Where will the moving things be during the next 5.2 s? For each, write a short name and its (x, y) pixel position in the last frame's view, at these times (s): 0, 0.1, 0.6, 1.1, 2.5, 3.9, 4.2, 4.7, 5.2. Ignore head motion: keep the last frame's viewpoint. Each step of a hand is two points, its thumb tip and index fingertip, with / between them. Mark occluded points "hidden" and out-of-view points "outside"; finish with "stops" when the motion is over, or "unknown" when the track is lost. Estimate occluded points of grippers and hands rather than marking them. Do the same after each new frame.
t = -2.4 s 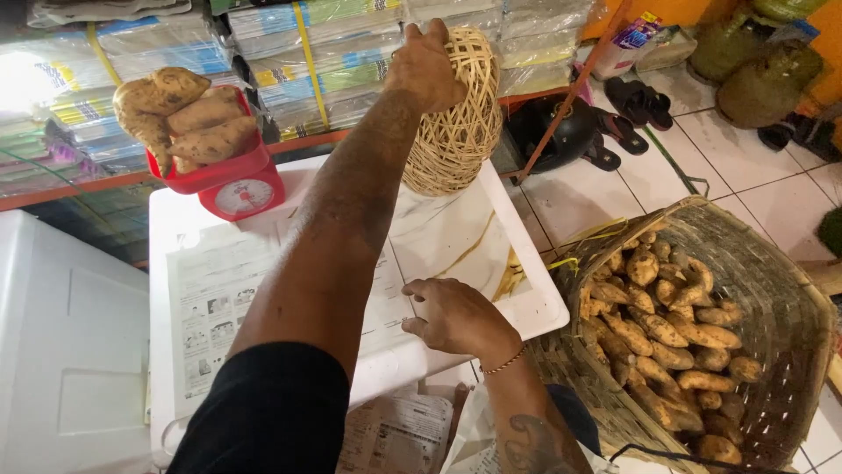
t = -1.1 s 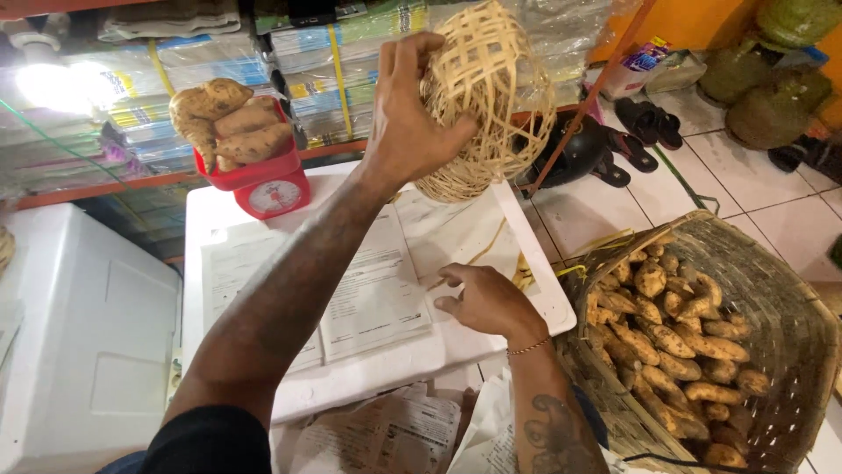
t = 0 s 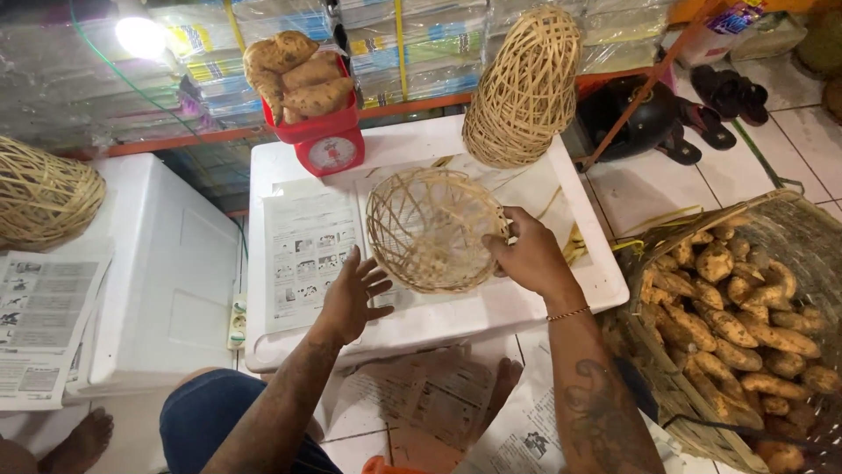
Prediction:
small woven bamboo basket: (435, 230) (429, 233) (431, 237) (438, 257) (422, 215) (420, 221) (427, 218) (408, 220) hidden
printed paper sheet with pictures: (537, 432) (537, 432) (537, 432) (537, 432) (537, 432) (537, 432) (526, 469) (452, 396) (426, 247)
left hand: (355, 244)/(375, 262) (345, 242)/(375, 251) (370, 257)/(364, 232) (375, 263)/(357, 219) (357, 215)/(365, 187) outside/(503, 420) (506, 473)/(482, 470) (369, 353)/(354, 355) (389, 173)/(384, 145)
right hand: (497, 239)/(500, 212) (482, 239)/(492, 215) (486, 217)/(489, 229) (490, 234)/(487, 222) (493, 201)/(506, 185) (471, 226)/(484, 229) (472, 225)/(494, 198) (458, 232)/(459, 209) (492, 208)/(486, 192)

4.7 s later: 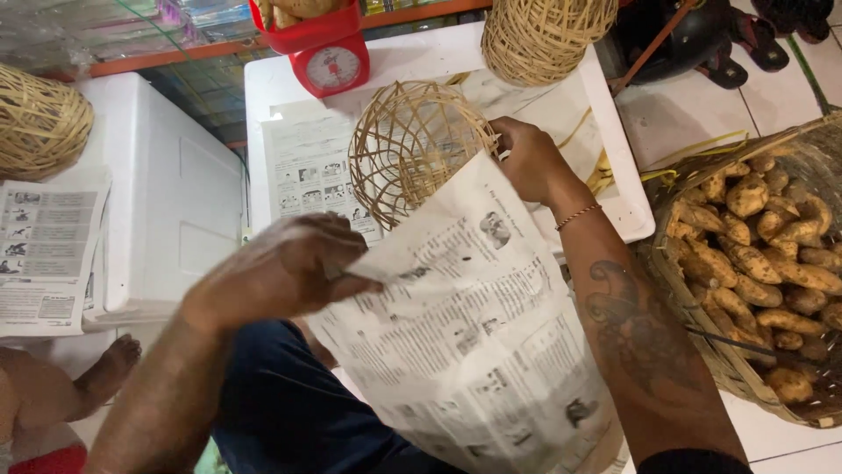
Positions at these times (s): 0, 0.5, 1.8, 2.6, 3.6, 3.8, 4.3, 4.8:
small woven bamboo basket: (418, 145) hidden hidden hidden hidden (422, 117) stops
printed paper sheet with pictures: (467, 329) (439, 174) (420, 145) (428, 135) (414, 132) (404, 148) (404, 153) (404, 166)
left hand: (378, 285)/(362, 287) (397, 87)/(390, 53) (359, 120)/(328, 127) (456, 257)/(452, 173) (425, 226)/(425, 198) (420, 226)/(420, 196) (414, 215)/(419, 207) (410, 214)/(407, 218)
right hand: (473, 159)/(475, 132) (513, 130)/(506, 113) (499, 141)/(501, 160) (489, 137)/(496, 129) (421, 166)/(423, 171) (419, 171)/(421, 165) (432, 172)/(425, 163) (420, 192)/(401, 170)

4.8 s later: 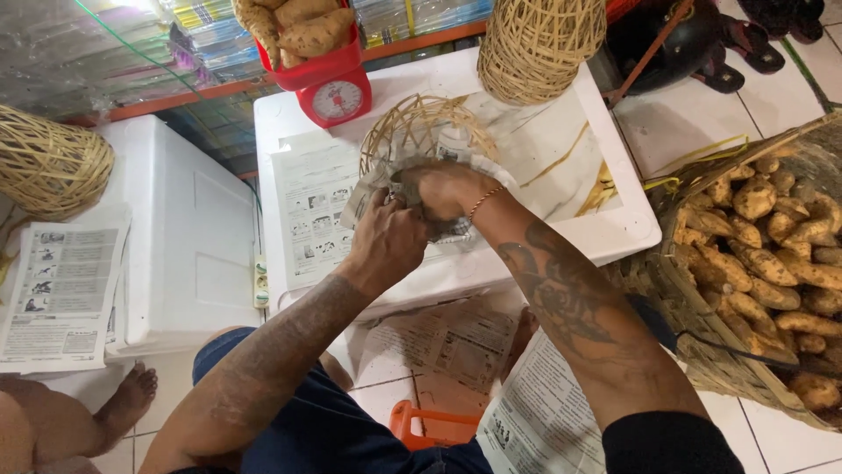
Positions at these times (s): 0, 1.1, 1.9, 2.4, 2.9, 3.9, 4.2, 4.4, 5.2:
small woven bamboo basket: (429, 145) (443, 159) (475, 163) (483, 199) (459, 195) (458, 204) stops
printed paper sheet with pictures: (410, 188) (413, 204) (446, 207) (450, 159) (454, 173) (453, 181) (455, 183) (460, 185) (447, 183)
left hand: (418, 233)/(416, 237) (413, 244)/(413, 252) (410, 284)/(439, 227) (422, 225)/(446, 233) (410, 206)/(414, 208) (414, 210)/(406, 200) (397, 204)/(403, 209) (391, 205)/(406, 211) (395, 201)/(410, 205)
right hand: (427, 211)/(407, 191) (430, 199)/(430, 195) (521, 155)/(521, 109) (486, 165)/(532, 93) (521, 169)/(521, 169) (498, 159)/(495, 126) (490, 142)/(518, 112) (521, 124)/(543, 159) (505, 171)/(510, 147)

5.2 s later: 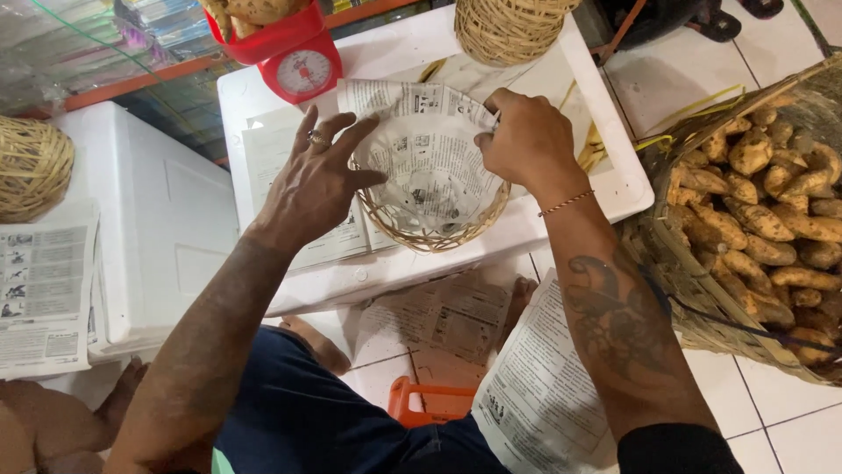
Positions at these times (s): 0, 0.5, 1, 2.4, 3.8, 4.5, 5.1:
printed paper sheet with pictures: (424, 155) (424, 158) (423, 155) hidden (417, 84) hidden hidden
printed paper sheet with text: (550, 379) (572, 371) (563, 374) (418, 249) (397, 181) (411, 173) (417, 177)
left hand: (367, 179)/(384, 182) (547, 427)/(523, 365) (530, 393)/(501, 361) (389, 113)/(392, 90) (457, 268)/(448, 190) (483, 245)/(476, 193) (478, 249)/(500, 215)
right hand: (486, 139)/(490, 112) (487, 146)/(491, 103) (488, 146)/(492, 104) (488, 100)/(486, 135) (474, 115)/(483, 57) (494, 117)/(497, 83) (491, 103)/(508, 84)

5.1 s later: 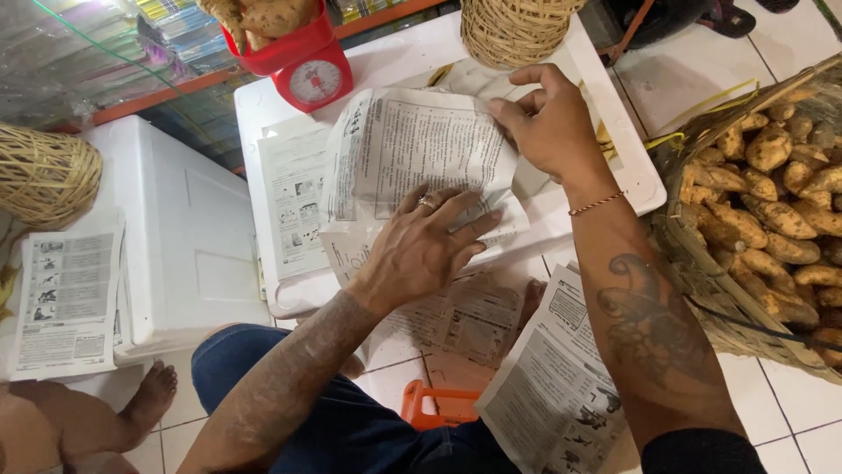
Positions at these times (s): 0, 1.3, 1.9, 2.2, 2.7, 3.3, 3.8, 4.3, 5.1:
printed paper sheet with pictures: hidden hidden hidden (419, 86) (396, 93) (389, 95) (389, 111) stops
printed paper sheet with text: (421, 178) (432, 171) (438, 170) (447, 172) (441, 172) (438, 175) (414, 169) (430, 196) (435, 207)
left hand: (482, 247)/(503, 213) (475, 247)/(490, 234) (475, 244)/(485, 201) (494, 248)/(495, 209) (495, 251)/(488, 205) (482, 251)/(472, 206) (485, 240)/(477, 204) (467, 252)/(450, 210) (433, 263)/(407, 218)
right hand: (492, 104)/(509, 85) (490, 115)/(526, 84) (500, 106)/(524, 78) (504, 103)/(538, 73) (478, 103)/(502, 91) (471, 103)/(490, 94) (441, 173)/(438, 154) (413, 174)/(429, 182) (450, 180)/(457, 177)

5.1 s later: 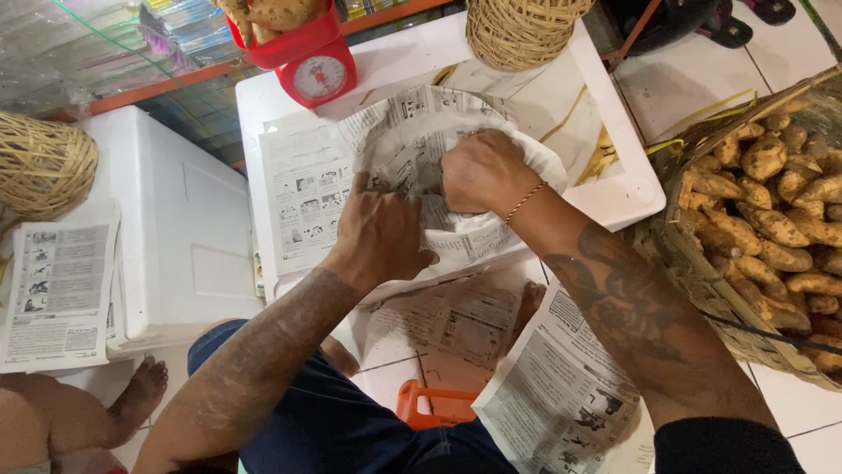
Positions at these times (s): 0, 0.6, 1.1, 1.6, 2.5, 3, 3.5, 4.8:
small woven bamboo basket: (437, 169) (433, 169) (427, 161) (425, 160) (422, 167) (428, 166) (428, 172) (420, 175)
printed paper sheet with text: (441, 204) (438, 209) (409, 178) (399, 177) (420, 194) (431, 193) (432, 199) (427, 201)
left hand: (437, 260)/(413, 215) (422, 248)/(403, 209) (454, 271)/(429, 199) (411, 243)/(421, 225) (442, 315)/(428, 234) (461, 301)/(454, 247) (374, 120)/(373, 123) (396, 134)/(384, 101)
right hand: (456, 178)/(463, 175) (482, 131)/(460, 110) (483, 164)/(491, 139) (454, 148)/(465, 95) (435, 146)/(444, 142) (450, 127)/(445, 90) (448, 120)/(443, 84) (425, 143)/(445, 80)

